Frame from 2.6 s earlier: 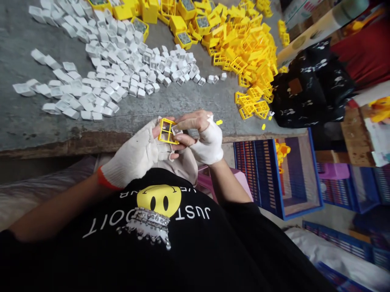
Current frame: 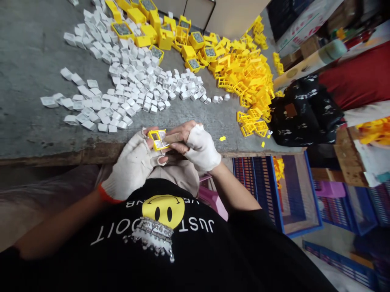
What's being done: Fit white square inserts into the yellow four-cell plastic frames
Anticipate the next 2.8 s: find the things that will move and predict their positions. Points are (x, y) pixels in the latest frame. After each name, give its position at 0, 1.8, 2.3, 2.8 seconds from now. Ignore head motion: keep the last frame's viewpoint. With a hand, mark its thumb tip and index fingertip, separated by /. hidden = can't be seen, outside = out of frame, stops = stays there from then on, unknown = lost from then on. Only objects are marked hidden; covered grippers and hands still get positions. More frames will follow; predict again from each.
yellow four-cell frame: (159, 140) (168, 144) (166, 143) (164, 141)
handful of white square inserts: (160, 140) (172, 141) (169, 142) (166, 142)
yellow plastic box housing: (193, 64) (193, 64) (190, 63) (192, 125)
left hand: (156, 137)/(153, 131) (167, 138)/(172, 138) unknown
right hand: (168, 147)/(160, 144) (182, 127)/(173, 122) (186, 63)/(189, 53) (192, 137)/(194, 117)

